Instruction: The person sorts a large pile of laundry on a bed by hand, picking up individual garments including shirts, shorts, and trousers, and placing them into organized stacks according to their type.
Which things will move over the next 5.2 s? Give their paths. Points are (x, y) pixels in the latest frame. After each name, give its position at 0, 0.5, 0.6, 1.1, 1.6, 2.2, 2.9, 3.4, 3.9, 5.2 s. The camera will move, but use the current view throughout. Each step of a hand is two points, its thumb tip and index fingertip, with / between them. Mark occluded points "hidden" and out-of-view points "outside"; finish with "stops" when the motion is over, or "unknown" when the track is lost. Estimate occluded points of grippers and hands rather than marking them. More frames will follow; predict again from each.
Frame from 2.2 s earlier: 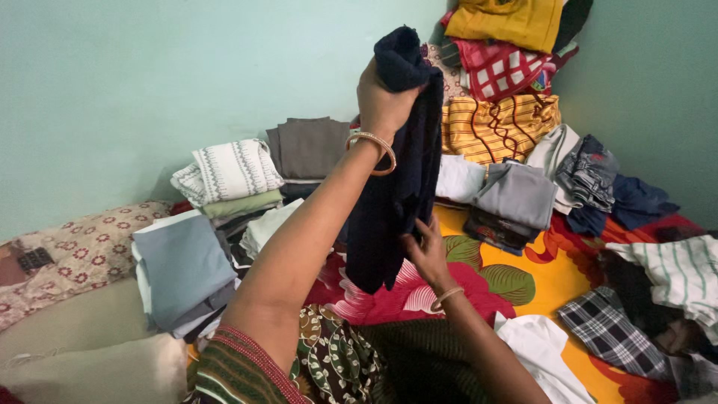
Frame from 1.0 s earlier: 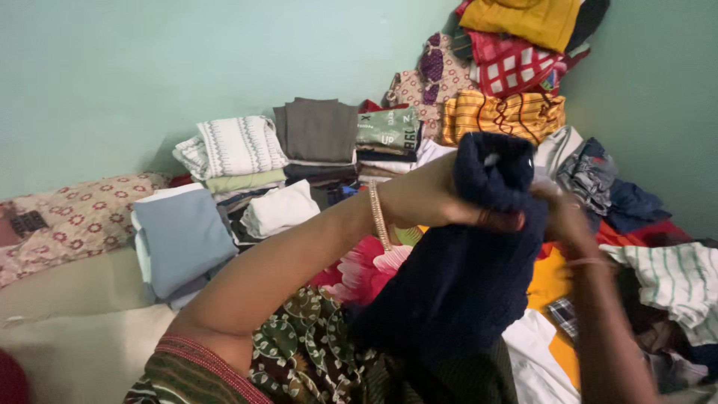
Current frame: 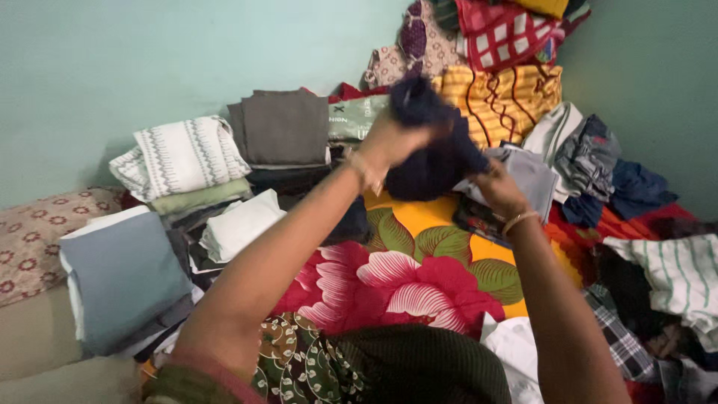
navy blue sweater: (432, 146) (383, 251) (385, 248) (384, 242) (387, 242) (403, 225) (395, 202) (420, 204) (559, 162) (495, 175)
left hand: (446, 131)/(442, 111) (374, 327)/(376, 304) (373, 322)/(374, 300) (368, 320)/(369, 297) (382, 257)/(374, 226) (389, 236)/(381, 226) (376, 198)/(369, 201) (395, 196)/(391, 178) (381, 306)/(354, 255) (386, 308)/(357, 256)
right hand: (471, 176)/(468, 155) (417, 312)/(402, 270) (408, 276)/(407, 248) (391, 292)/(373, 271) (393, 309)/(384, 296) (418, 200)/(412, 205) (381, 228)/(390, 198) (443, 201)/(424, 198) (566, 176)/(558, 162) (475, 168)/(492, 152)

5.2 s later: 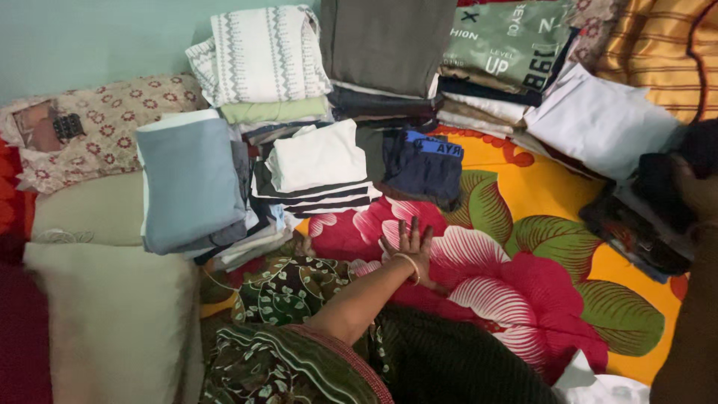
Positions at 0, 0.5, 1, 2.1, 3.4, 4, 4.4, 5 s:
navy blue sweater: (679, 180) (670, 163) hidden (219, 156) (202, 181) stops
white long-sleeved shirt: (595, 384) (595, 384) (595, 384) (595, 384) (595, 384) (664, 265) (509, 207) (486, 202)
pale white trousers: hidden hidden hidden hidden outside outside outside (607, 295)
left hand: (444, 299)/(428, 226) (442, 296)/(430, 225) (448, 303)/(437, 227) (125, 119)/(169, 115) (285, 145)/(272, 117) (593, 308)/(587, 275) (505, 277)/(497, 246) (460, 240)/(454, 204)
right hand: (649, 161)/(693, 143) (629, 163)/(682, 136) (667, 162)/(704, 155) (216, 213)/(196, 182) outside (697, 307)/(691, 281) outside (632, 253)/(624, 259)

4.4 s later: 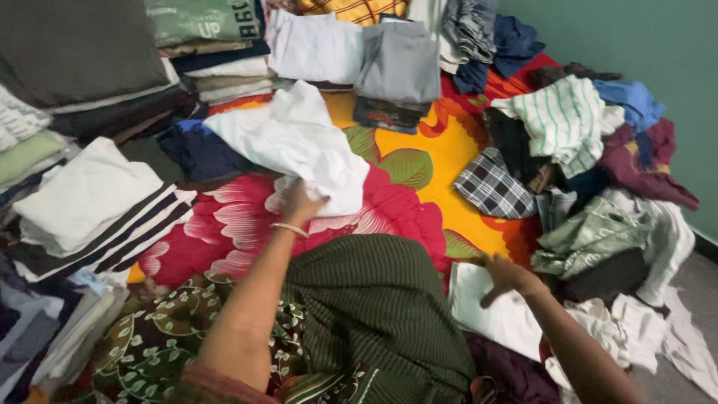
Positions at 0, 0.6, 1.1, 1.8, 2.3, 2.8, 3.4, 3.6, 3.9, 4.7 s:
white long-sleeved shirt: (294, 144) (273, 146) (270, 114) stops
pale white trousers: (494, 311) (335, 150) (230, 174) (245, 160) (279, 167) (270, 162) (316, 175) (332, 173) (351, 171) (366, 174)
left hand: (328, 196)/(310, 178) (268, 188)/(243, 163) (262, 187)/(249, 174) (253, 188)/(222, 170) (224, 195)/(205, 172) (284, 213)/(286, 183) (281, 210)/(285, 207) (338, 201)/(337, 186) (380, 176)/(360, 177) (352, 185)/(339, 176)
right hand: (481, 299)/(475, 255) (368, 126)/(371, 133) (280, 186)/(292, 156) (322, 167)/(329, 134) (393, 160)/(397, 145) (342, 172)/(351, 145) (503, 159)/(507, 154) (420, 184)/(428, 159) (409, 205)/(404, 190) (447, 179)/(449, 169)

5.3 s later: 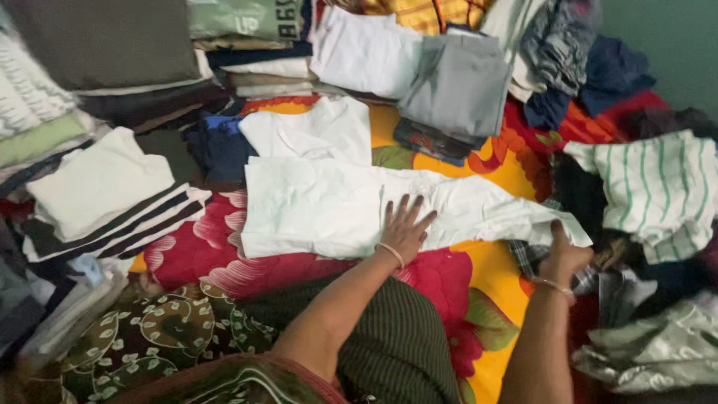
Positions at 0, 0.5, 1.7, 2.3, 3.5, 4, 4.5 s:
pale white trousers: (387, 208) (335, 217) (302, 206) (296, 200) (270, 203) (294, 199) (307, 177)
left hand: (424, 236)/(434, 213) (320, 186)/(322, 167) (334, 223)/(342, 214) (292, 215)/(259, 221) (299, 209)/(291, 179) (299, 188)/(292, 169) (263, 158)/(296, 156)
right hand: (562, 222)/(579, 232) (385, 188)/(393, 164) (291, 209)/(287, 193) (318, 201)/(337, 188) (307, 197)/(297, 199) (322, 185)/(315, 189) (349, 165)/(336, 163)

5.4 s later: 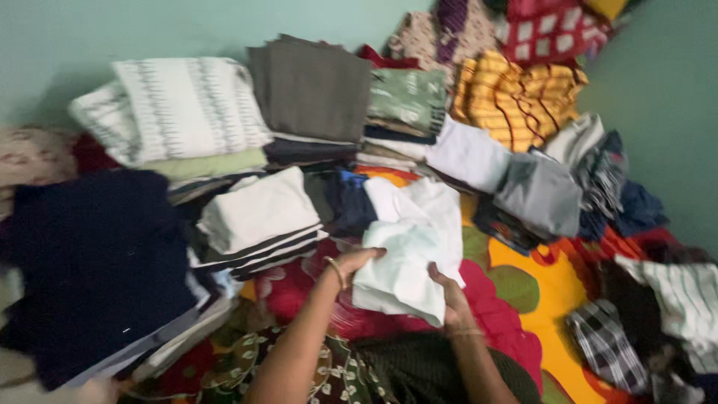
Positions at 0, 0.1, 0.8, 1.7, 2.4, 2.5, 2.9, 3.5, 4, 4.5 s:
white long-sleeved shirt: (426, 211) (426, 211) (426, 211) (419, 220) (377, 212) (387, 226) (440, 232) outside hidden hidden
pale white trousers: (399, 269) (400, 271) (571, 99) (468, 160) stops
left hand: (384, 254)/(387, 255) (386, 256)/(389, 259) (368, 268)/(370, 258) (391, 283)/(384, 261) (333, 203)/(333, 196) (333, 204)/(326, 196) (428, 280)/(416, 245) (482, 242)/(473, 224) (585, 163)/(598, 150) (556, 45)/(543, 36)
right hand: (433, 266)/(416, 267) (436, 266)/(419, 265) (537, 137)/(557, 119) (387, 251)/(390, 232) (454, 249)/(455, 237) (446, 264)/(458, 253) (443, 252)/(442, 242) (524, 250)/(522, 237) (604, 238)/(597, 179) (650, 194)/(641, 170)

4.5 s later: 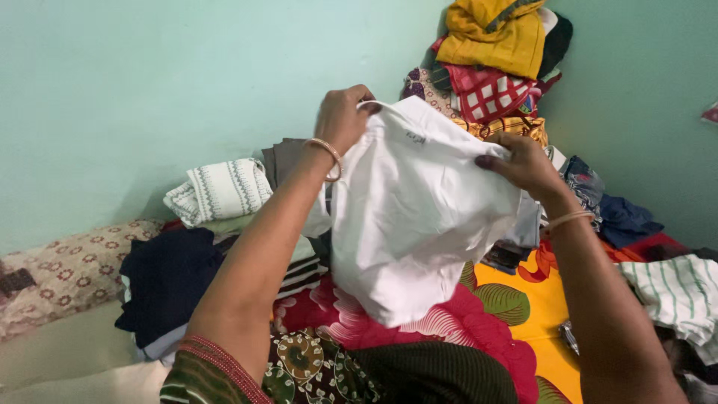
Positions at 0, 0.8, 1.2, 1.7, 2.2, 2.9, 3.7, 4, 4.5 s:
white long-sleeved shirt: (415, 208) (457, 212) (427, 192) (391, 194) (397, 186) (398, 180) (384, 154) (412, 174) (480, 209)
left hand: (382, 104)/(377, 102) (419, 196)/(422, 173) (408, 102)/(411, 115) (401, 97)/(383, 91) (435, 119)/(427, 87) (429, 62)/(427, 50) (355, 96)/(347, 82) (381, 126)/(386, 104) (495, 146)/(521, 133)
right hand: (478, 163)/(480, 152) (492, 130)/(482, 128) (478, 127)/(494, 97) (467, 122)/(460, 116) (445, 136)/(434, 98) (415, 253)/(409, 238) (566, 168)/(564, 162) (636, 146)/(633, 144) (602, 167)/(606, 154)

